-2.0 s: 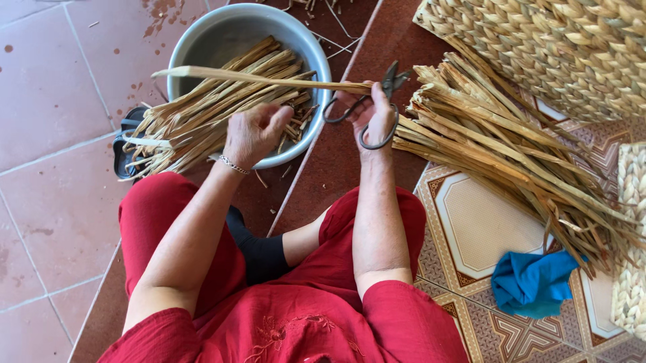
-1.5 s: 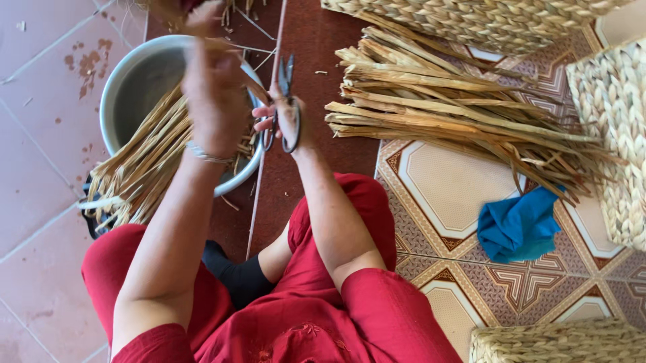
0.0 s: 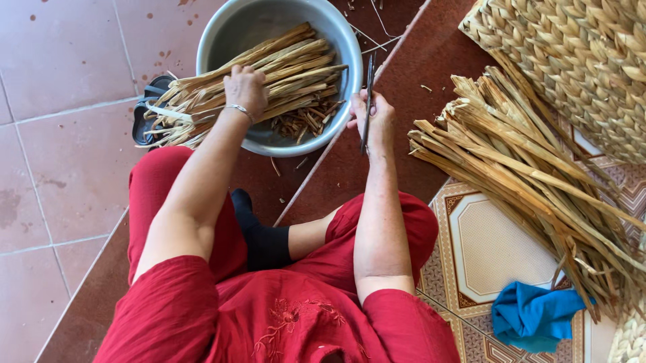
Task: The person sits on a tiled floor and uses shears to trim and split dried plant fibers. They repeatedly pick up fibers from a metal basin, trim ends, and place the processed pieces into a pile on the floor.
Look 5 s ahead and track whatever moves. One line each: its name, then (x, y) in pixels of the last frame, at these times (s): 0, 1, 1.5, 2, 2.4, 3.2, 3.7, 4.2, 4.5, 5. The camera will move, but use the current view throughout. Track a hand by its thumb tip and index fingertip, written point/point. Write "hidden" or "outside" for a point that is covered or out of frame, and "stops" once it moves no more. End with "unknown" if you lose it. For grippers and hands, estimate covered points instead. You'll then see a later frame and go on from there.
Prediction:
black metal shears: (368, 103) (379, 96) (370, 98) (357, 103) (330, 120) (326, 120) (354, 108) (398, 105) (430, 115) (431, 115)
dried fiber strip with brown tip: hidden (260, 145) (262, 153) (257, 152) (246, 144) (251, 144) (252, 141) (290, 96) (326, 75) (284, 103)
left hand: (270, 87)/(266, 79) (316, 128)/(317, 115) (328, 115)/(329, 109) (325, 101)/(326, 95) (310, 84)/(313, 83) (315, 89)/(318, 92) (319, 97)/(320, 98) (340, 133)/(336, 113) (270, 64)/(276, 66) (147, 24)/(148, 16)
right hand: (355, 93)/(356, 94) (357, 97)/(363, 83) (343, 107)/(353, 83) (337, 107)/(345, 92) (316, 118)/(325, 94) (317, 114)/(321, 102) (358, 95)/(336, 105) (389, 88)/(379, 95) (440, 91)/(428, 93) (416, 103)/(415, 110)

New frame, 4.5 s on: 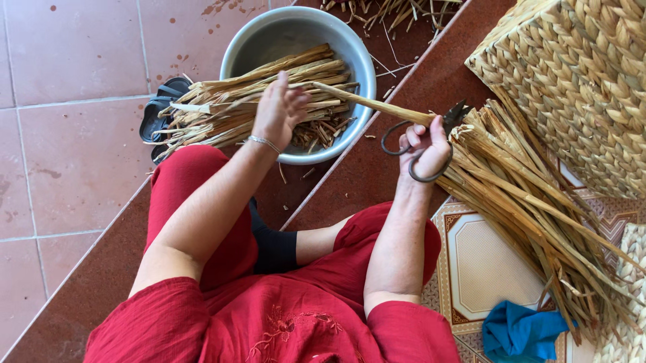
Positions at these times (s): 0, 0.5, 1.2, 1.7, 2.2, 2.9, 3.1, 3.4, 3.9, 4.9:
black metal shears: (432, 138) (433, 138) (377, 132) (371, 130) (412, 130) (376, 120) (372, 100) (361, 116) (366, 115) (375, 124)
dried fiber strip with brown tip: (338, 93) (297, 115) (278, 157) (277, 167) (320, 87) (343, 53) (504, 139) (510, 180) hidden hidden
left hand: (287, 77)/(290, 80) (175, 28)/(177, 21) (316, 104)/(318, 101) (318, 111)/(320, 106) (292, 87)/(247, 51) (354, 52)/(356, 27) (459, 128)/(500, 128) (469, 182)/(479, 177) (370, 82)/(377, 76) (269, 108)/(271, 100)
right hand: (442, 117)/(431, 118) (419, 127)/(418, 133) (382, 122)/(361, 130) (374, 119)/(358, 136) (399, 114)/(397, 120) (382, 99)/(359, 106) (373, 93)/(353, 100) (356, 89)/(346, 98) (371, 90)/(358, 89) (372, 107)/(364, 114)

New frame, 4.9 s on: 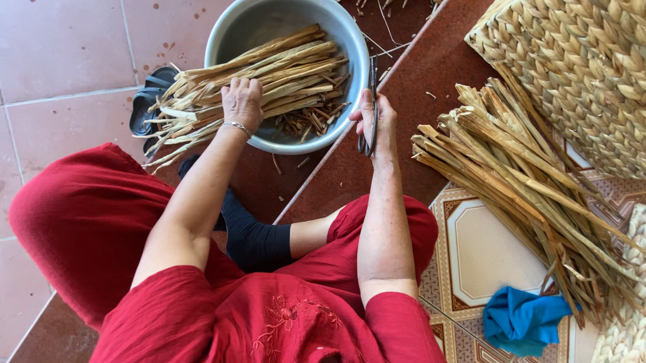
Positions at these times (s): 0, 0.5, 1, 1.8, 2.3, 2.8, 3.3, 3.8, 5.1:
black metal shears: (371, 108) (389, 101) (407, 106) (352, 110) (335, 121) (331, 122) (334, 120) (376, 112) (348, 126)
pale crinkled dried fiber strip: hidden (301, 123) (305, 125) (292, 147) (293, 153) (284, 149) (274, 127) (301, 110) (279, 147)
left hand: (262, 96)/(263, 87) (277, 127)/(277, 124) (304, 133)/(304, 114) (322, 88)/(323, 88) (316, 81)/(325, 87) (316, 81)/(317, 84) (319, 93)/(320, 94) (331, 125)/(332, 118) (313, 90)/(312, 85)
right hand: (368, 90)/(360, 98) (386, 85)/(383, 81) (390, 91)/(403, 79) (350, 106)/(339, 93) (324, 117)/(336, 98) (317, 116)/(327, 111) (328, 110)/(328, 113) (370, 96)/(361, 101) (332, 120)/(334, 112)

